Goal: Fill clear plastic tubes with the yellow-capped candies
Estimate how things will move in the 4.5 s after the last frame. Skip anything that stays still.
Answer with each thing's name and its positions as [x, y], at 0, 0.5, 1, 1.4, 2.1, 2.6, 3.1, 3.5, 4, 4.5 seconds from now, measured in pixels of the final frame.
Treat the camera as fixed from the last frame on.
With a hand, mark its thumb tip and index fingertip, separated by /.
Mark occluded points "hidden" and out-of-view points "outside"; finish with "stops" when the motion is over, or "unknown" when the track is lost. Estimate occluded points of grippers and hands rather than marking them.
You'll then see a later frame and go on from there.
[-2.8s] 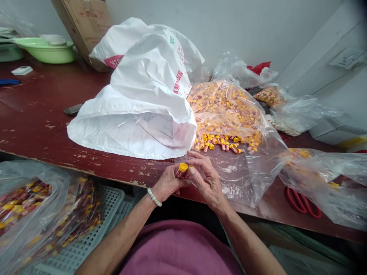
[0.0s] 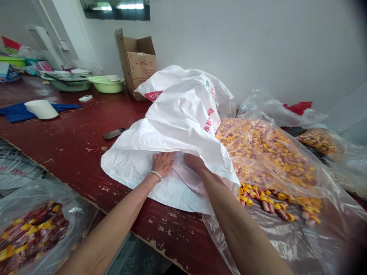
bunch of clear tubes with yellow-capped candies: hidden hidden hidden [168, 179] [173, 217] [155, 192] [164, 201] [163, 212] [165, 218] [175, 210]
left hand: [173, 160]/[176, 153] [172, 184]/[177, 174] [161, 182]/[163, 177] [176, 181]/[177, 178] [177, 227]/[176, 224] [164, 191]/[163, 187] [163, 203]/[168, 192] [172, 218]/[177, 200] [173, 220]/[173, 200] [182, 231]/[177, 196]

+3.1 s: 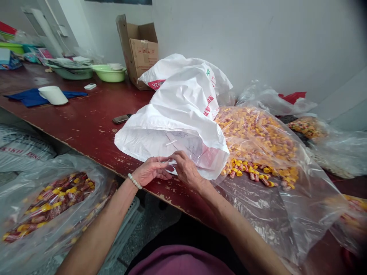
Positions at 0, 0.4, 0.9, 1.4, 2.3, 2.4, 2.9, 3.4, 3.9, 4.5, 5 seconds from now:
bunch of clear tubes with yellow-capped candies: [170, 165] [170, 169] [172, 174] [179, 170] [179, 172] [182, 174] [190, 179] [206, 193] [205, 195] [204, 190] [211, 197]
left hand: [169, 164]/[173, 160] [177, 172]/[180, 162] [177, 174]/[177, 164] [184, 182]/[180, 162] [188, 173]/[187, 167] [190, 174]/[187, 166] [205, 187]/[197, 174] [214, 202]/[214, 190] [215, 206]/[213, 195] [216, 205]/[212, 195] [222, 208]/[217, 198]
right hand: [175, 165]/[168, 158] [178, 164]/[175, 156] [197, 161]/[190, 155] [178, 174]/[180, 164] [185, 193]/[179, 186] [197, 191]/[193, 183] [239, 167]/[236, 162] [234, 186]/[232, 180] [228, 196]/[224, 180] [238, 179]/[237, 177] [221, 205]/[216, 191]

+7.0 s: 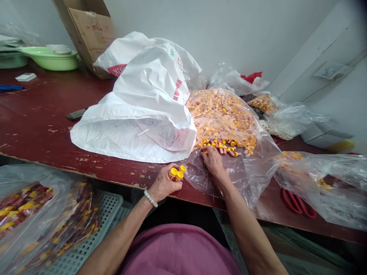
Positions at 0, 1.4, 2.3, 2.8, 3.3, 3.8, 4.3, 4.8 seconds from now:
bunch of clear tubes with yellow-capped candies: [177, 174] [168, 179] [154, 188] hidden hidden hidden hidden hidden
left hand: [182, 182]/[182, 172] [176, 190]/[177, 182] [163, 191]/[163, 184] [13, 186]/[6, 189] unknown
right hand: [201, 151]/[202, 151] [164, 194]/[162, 169] [154, 197]/[151, 174] [159, 186]/[157, 168] [160, 165]/[154, 159] [160, 132]/[162, 129] [149, 142]/[144, 133] [146, 154]/[139, 145]

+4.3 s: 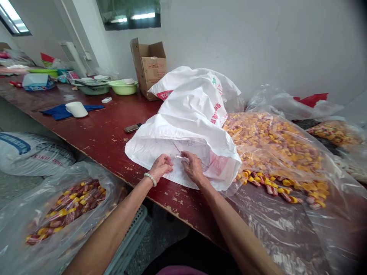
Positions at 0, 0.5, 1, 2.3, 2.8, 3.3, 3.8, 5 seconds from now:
bunch of clear tubes with yellow-capped candies: [169, 162] [167, 169] [163, 178] [180, 179] [174, 180] [173, 179] [176, 185] [196, 189]
left hand: [170, 168]/[172, 161] [172, 169]/[173, 166] [171, 179]/[173, 170] [187, 187]/[182, 171] [187, 188]/[182, 173] [185, 185]/[178, 172] [187, 185]/[183, 175] [209, 202]/[204, 185]
right hand: [185, 162]/[181, 153] [183, 176]/[178, 166] [198, 173]/[198, 167] [188, 184]/[182, 175] [205, 166]/[198, 166] [189, 174]/[189, 162] [192, 187]/[188, 182] [257, 190]/[254, 184]

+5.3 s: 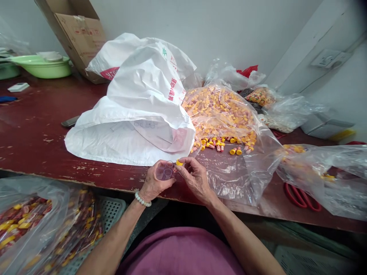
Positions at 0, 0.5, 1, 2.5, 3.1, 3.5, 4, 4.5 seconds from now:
bunch of clear tubes with yellow-capped candies: [165, 172] [171, 175] [168, 168] [171, 167] stops
right hand: [178, 167]/[178, 163] [169, 198]/[175, 168] [228, 151]/[229, 151] [225, 146]/[224, 142] [185, 171]/[177, 168] [188, 175]/[175, 170] [220, 145]/[219, 142] [201, 153]/[203, 148]

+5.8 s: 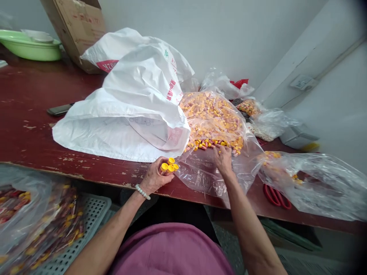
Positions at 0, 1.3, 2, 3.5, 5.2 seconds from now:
bunch of clear tubes with yellow-capped candies: [168, 167] [170, 169] [163, 174] [162, 173] hidden
left hand: [174, 174]/[171, 164] [174, 175]/[171, 167] [173, 187]/[174, 172] [162, 173]/[169, 166] [111, 129]/[110, 124]
right hand: [213, 149]/[213, 146] [179, 159]/[171, 157] [162, 201]/[164, 157] [164, 186]/[164, 159] [150, 135]/[148, 127]

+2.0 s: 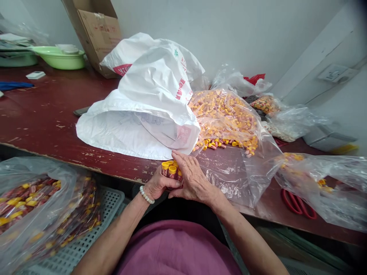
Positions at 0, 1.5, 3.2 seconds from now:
left hand: [181, 185]/[182, 170] [171, 170]/[177, 164] [125, 128]/[123, 123]
right hand: [170, 197]/[172, 155] [172, 183]/[172, 157] [160, 134]/[158, 126]

